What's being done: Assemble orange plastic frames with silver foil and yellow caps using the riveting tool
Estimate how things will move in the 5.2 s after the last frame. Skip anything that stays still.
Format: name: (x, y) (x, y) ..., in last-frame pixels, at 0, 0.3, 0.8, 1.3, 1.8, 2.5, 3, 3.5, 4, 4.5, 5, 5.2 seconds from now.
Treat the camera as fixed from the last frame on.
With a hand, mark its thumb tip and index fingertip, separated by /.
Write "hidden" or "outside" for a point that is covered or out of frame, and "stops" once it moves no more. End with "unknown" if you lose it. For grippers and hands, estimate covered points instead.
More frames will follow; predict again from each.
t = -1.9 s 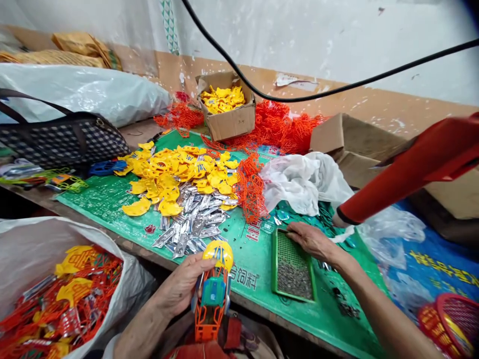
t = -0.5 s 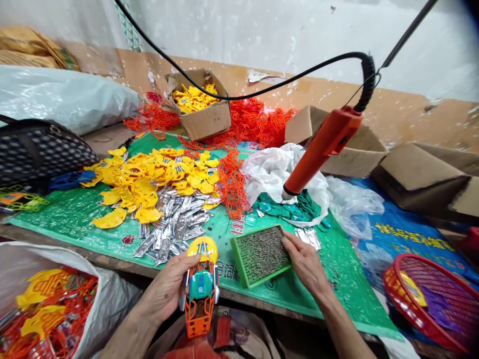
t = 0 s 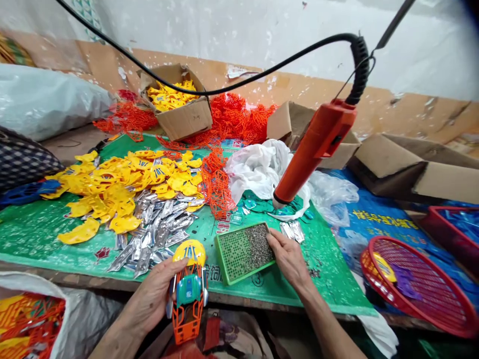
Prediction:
orange toy car frame with yellow cap and teal centre: (188, 291) (187, 293) (189, 296) (195, 298) (194, 296) (205, 309) (212, 309) (214, 308) (215, 307) (219, 307) stops
red corded electric screwdriver: (313, 154) (313, 154) (313, 154) (313, 154) (313, 154) (308, 171) (288, 201) (289, 202) (288, 203) (312, 197) (294, 218) (292, 220)
left hand: (194, 265)/(194, 263) (194, 265)/(192, 263) (197, 266)/(198, 267) (201, 267)/(202, 273) (200, 273)/(205, 270) (209, 280)/(213, 277) (218, 280)/(221, 282) (221, 277)/(225, 276) (224, 276)/(224, 278) (225, 276)/(228, 276) stops
right hand: (272, 235)/(265, 227) (271, 237)/(261, 231) (278, 241)/(269, 235) (276, 244)/(270, 245) (311, 220)/(317, 209) (269, 195)/(274, 172) (256, 217)/(261, 213) (257, 217)/(262, 214) (255, 219)/(260, 216) (265, 217)/(271, 203) (233, 244)/(239, 238) (232, 246)/(239, 231)

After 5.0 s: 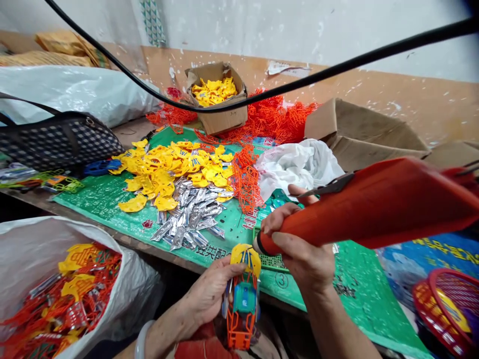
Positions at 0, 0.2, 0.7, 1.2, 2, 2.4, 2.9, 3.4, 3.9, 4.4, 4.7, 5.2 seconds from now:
red corded electric screwdriver: (367, 209) (364, 213) (352, 215) (361, 215) (366, 222) (365, 222) (364, 215) (371, 213) (373, 214) (371, 213) (371, 215) (368, 219)
left hand: (251, 266)/(253, 264) (250, 265)/(252, 264) (250, 264)/(253, 263) (248, 263)/(252, 261) (244, 264)/(253, 263) (248, 264)/(252, 265) (252, 268)/(255, 275) (251, 255)/(255, 276) (254, 257)/(253, 279) (255, 256)/(255, 277) (254, 259)/(256, 278) (252, 264)/(252, 281)
right hand: (272, 233)/(278, 227) (269, 235)/(278, 221) (267, 237)/(282, 196) (277, 235)/(298, 183) (294, 242)/(309, 196) (288, 243)/(305, 195) (285, 242)/(303, 187) (282, 243)/(295, 197) (282, 248)/(291, 236) (283, 249)/(297, 195) (282, 246)/(300, 195) (279, 248)/(284, 230)

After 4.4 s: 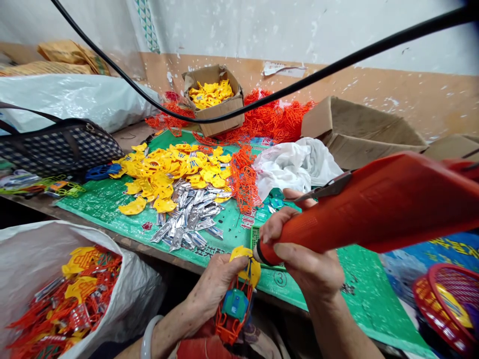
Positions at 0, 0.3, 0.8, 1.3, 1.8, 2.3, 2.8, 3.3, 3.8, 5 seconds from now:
red corded electric screwdriver: (363, 209) (364, 211) (358, 214) (359, 222) (361, 226) (361, 230) (371, 222) (367, 220) (381, 197) (332, 203)
left hand: (252, 255)/(253, 276) (251, 257)/(254, 277) (250, 263)/(250, 280) (249, 262)/(250, 280) (251, 264)/(248, 283) (252, 263)/(250, 281) (250, 262)/(252, 276) (248, 261)/(250, 275) (244, 255)/(245, 269) (247, 255)/(249, 267)
right hand: (274, 246)/(288, 193) (273, 243)/(291, 193) (271, 245)/(275, 228) (262, 250)/(271, 237) (269, 253)/(282, 212) (268, 254)/(278, 223) (289, 247)/(312, 199) (301, 245)/(310, 193) (308, 224)/(313, 191) (287, 215)/(293, 214)

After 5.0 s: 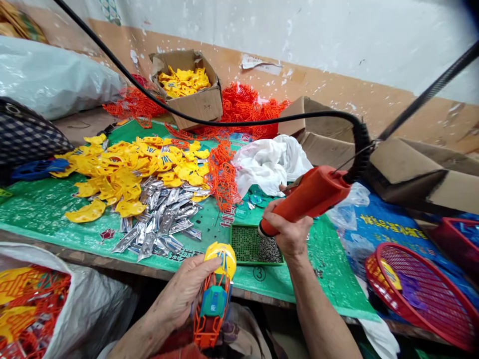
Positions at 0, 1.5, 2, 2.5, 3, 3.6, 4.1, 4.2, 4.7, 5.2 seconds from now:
red corded electric screwdriver: (305, 199) (324, 216) (323, 220) (327, 228) (333, 225) (315, 206) (307, 206) (306, 206) (322, 204) (325, 236)
left hand: (225, 258)/(228, 268) (231, 258)/(232, 271) (229, 257)/(230, 271) (230, 259)/(228, 280) (229, 262)/(228, 278) (230, 263)/(232, 273) (231, 263)/(232, 273) (230, 263)/(232, 273) (228, 264)/(229, 273) (225, 259)/(225, 267)
right hand: (265, 213)/(271, 211) (254, 239)/(277, 192) (249, 240)/(267, 202) (242, 248)/(263, 210) (254, 249)/(277, 204) (268, 219)/(273, 220) (264, 219)/(269, 221) (263, 220)/(269, 221) (272, 220)/(282, 207) (268, 255)/(285, 218)

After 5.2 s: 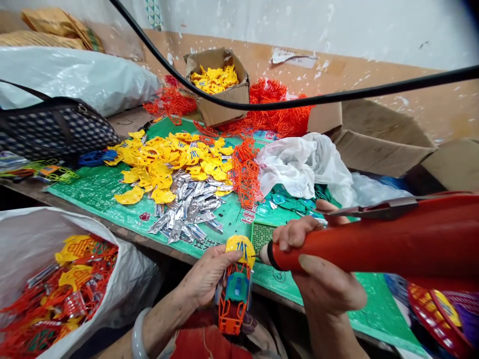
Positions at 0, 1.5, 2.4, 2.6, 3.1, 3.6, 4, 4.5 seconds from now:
red corded electric screwdriver: (374, 242) (373, 234) (374, 237) (376, 245) (377, 257) (375, 216) (354, 214) (352, 216)
left hand: (248, 253)/(247, 260) (248, 252)/(247, 262) (249, 255)/(248, 263) (250, 254)/(247, 263) (247, 255)/(245, 261) (251, 267)/(253, 272) (254, 263)/(255, 269) (249, 256)/(252, 260)
right hand: (301, 253)/(322, 218) (302, 254)/(320, 212) (294, 251)/(312, 206) (288, 256)/(310, 212) (279, 262)/(301, 226) (306, 225)/(323, 206) (297, 224)/(302, 222) (292, 223)/(300, 226)

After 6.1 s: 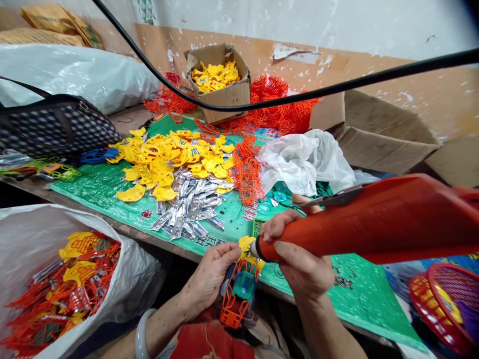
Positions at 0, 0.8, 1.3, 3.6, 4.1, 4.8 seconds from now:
orange toy car frame with yellow cap and teal centre: (242, 283) (233, 291) (176, 297) hidden hidden hidden
red corded electric screwdriver: (365, 223) (312, 261) (108, 286) (352, 179) (348, 152) (348, 152)
bare orange plastic frame: hidden hidden hidden (226, 187) (212, 219) (222, 226)
left hand: (246, 250)/(246, 258) (240, 258)/(241, 265) (175, 278)/(188, 265) (230, 178)/(229, 172) (219, 228)/(220, 208) (227, 233)/(225, 219)
right hand: (274, 242)/(290, 223) (279, 250)/(295, 220) (160, 244)/(176, 202) (302, 193)/(335, 181) (272, 208)/(261, 210) (247, 229)/(229, 228)

